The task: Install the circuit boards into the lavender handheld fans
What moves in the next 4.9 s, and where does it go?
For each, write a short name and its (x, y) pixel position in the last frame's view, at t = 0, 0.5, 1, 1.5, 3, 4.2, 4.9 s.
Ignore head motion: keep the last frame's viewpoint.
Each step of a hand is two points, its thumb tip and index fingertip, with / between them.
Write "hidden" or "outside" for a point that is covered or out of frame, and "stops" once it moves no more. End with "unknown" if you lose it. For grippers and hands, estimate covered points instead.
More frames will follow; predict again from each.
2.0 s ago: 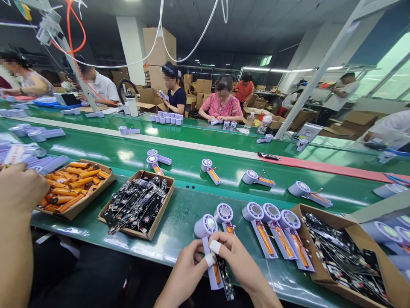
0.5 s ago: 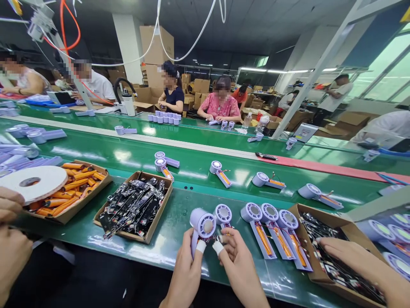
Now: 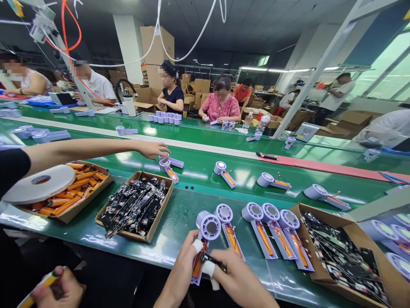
lavender handheld fan: (205, 240) (208, 239) (207, 234) (203, 230) (202, 215) stops
black circuit board: (213, 261) (220, 268) (219, 257) (210, 254) (196, 222) stops
left hand: (201, 240)/(208, 233) (210, 247)/(208, 231) (204, 238)/(204, 227) (203, 242)/(195, 226) (158, 201)/(160, 207) (121, 202)/(125, 193) (235, 258)/(225, 264)
right hand: (206, 261)/(210, 282) (218, 247)/(217, 269) (213, 260)/(211, 241) (210, 261)/(209, 235) (227, 258)/(225, 237) (239, 236)/(233, 229) (233, 225)/(228, 231)

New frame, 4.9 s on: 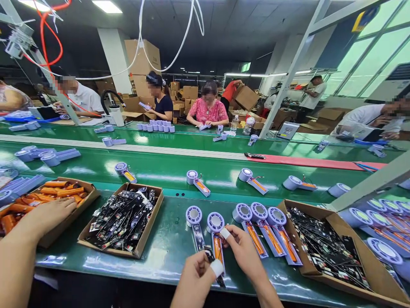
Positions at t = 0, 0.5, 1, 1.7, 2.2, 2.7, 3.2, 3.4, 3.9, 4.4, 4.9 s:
lavender handheld fan: (217, 238) (218, 253) (215, 252) (215, 255) (215, 252) (211, 254) (211, 256) (211, 255) stops
black circuit board: (215, 267) (184, 259) (210, 260) (215, 263) (200, 265) (193, 263) (197, 259) (199, 258) (197, 259) (201, 262) (194, 258)
left hand: (224, 263)/(216, 271) (192, 261)/(197, 266) (217, 253)/(221, 252) (215, 270)/(222, 270) (208, 262)/(214, 261) (200, 269)/(203, 254) (197, 258)/(199, 270) (199, 257)/(202, 276) (196, 265)/(204, 273) (198, 264)/(208, 263) (194, 261)/(197, 248)
right hand: (221, 229)/(218, 236) (224, 239)/(222, 249) (226, 245)/(224, 246) (228, 246)/(223, 244) (220, 260)/(206, 247) (214, 265)/(199, 257) (213, 259)/(202, 257) (213, 258)/(201, 256) (212, 257)/(200, 251) (219, 253)/(212, 244) (227, 264)/(217, 257)

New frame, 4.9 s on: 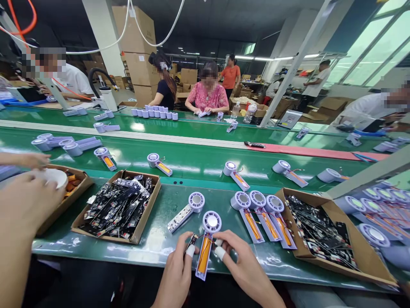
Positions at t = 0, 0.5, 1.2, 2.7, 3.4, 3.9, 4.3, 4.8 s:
black circuit board: (192, 244) (194, 243) (191, 250) (190, 252) (191, 251) (197, 246) (192, 249) (193, 246)
left hand: (192, 248)/(194, 234) (193, 248)/(198, 234) (199, 244)/(204, 247) (198, 248)/(205, 242) (192, 254)/(199, 235) (191, 255)/(205, 236) (194, 250)/(196, 233) (191, 250)/(197, 234)
right hand: (224, 249)/(214, 243) (220, 228)/(215, 228) (209, 244)/(197, 244) (208, 243)/(198, 245) (216, 241)/(211, 241) (206, 239)/(202, 235) (210, 241)/(204, 238) (220, 244)/(209, 235)

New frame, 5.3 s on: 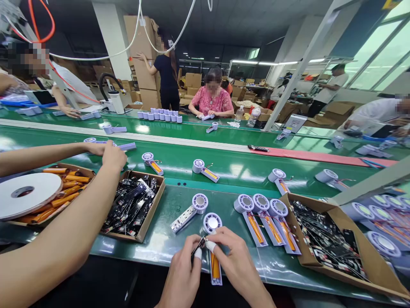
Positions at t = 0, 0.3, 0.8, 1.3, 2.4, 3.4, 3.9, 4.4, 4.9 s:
lavender handheld fan: (215, 242) (215, 242) (215, 242) (216, 240) (209, 236) (212, 241) (215, 238) (211, 233) (207, 229)
black circuit board: (199, 247) (201, 246) (202, 249) (222, 270) (225, 238) (222, 269) (222, 256) (221, 257) (215, 249)
left hand: (199, 251)/(206, 237) (200, 255)/(207, 241) (198, 249)/(209, 244) (204, 251)/(210, 243) (210, 233)/(211, 232) (215, 250)/(213, 234) (213, 243)/(213, 233) (210, 238)/(210, 230) (205, 240)/(203, 225)
right hand: (213, 240)/(204, 241) (212, 242)/(202, 240) (208, 242)/(202, 244) (218, 242)/(215, 239) (224, 237)/(225, 231) (221, 248)/(219, 270) (220, 255)/(216, 264) (221, 264)/(219, 245) (219, 258)/(215, 238)

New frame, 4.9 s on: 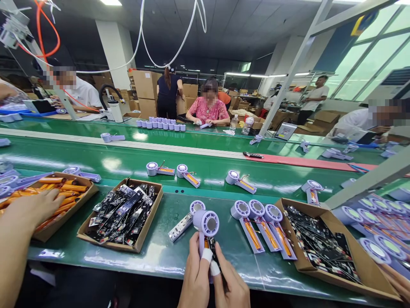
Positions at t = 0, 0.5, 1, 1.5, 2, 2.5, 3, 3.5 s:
black circuit board: (181, 228) (181, 228) (181, 228) (188, 230) stops
lavender handheld fan: (206, 237) (205, 235) (220, 225) stops
black circuit board: (213, 257) (210, 259) (224, 238) (221, 239) stops
left hand: (204, 247)/(202, 233) (204, 243)/(200, 230) (192, 235)/(196, 225) (185, 248)/(189, 231) (185, 247)/(189, 228) (185, 246)/(192, 226) (187, 242)/(191, 226) (187, 242)/(192, 226)
right hand: (218, 266)/(213, 245) (215, 278)/(208, 244) (225, 257)/(229, 233) (223, 253)/(221, 237) (223, 253)/(220, 234) (220, 251)/(218, 232) stops

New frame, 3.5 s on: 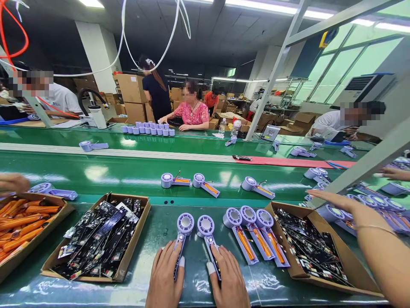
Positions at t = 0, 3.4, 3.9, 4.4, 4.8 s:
lavender handheld fan: (182, 238) (238, 189) stops
black circuit board: (179, 250) (243, 194) stops
lavender handheld fan: (209, 240) (248, 188) stops
black circuit board: (213, 253) (252, 195) stops
lavender handheld fan: (174, 181) (192, 254) (188, 257) (187, 259) (187, 260)
right hand: (217, 268)/(212, 246) (218, 265)/(207, 252) (201, 256)/(194, 253) (200, 265)/(192, 259) (202, 264)/(190, 261)

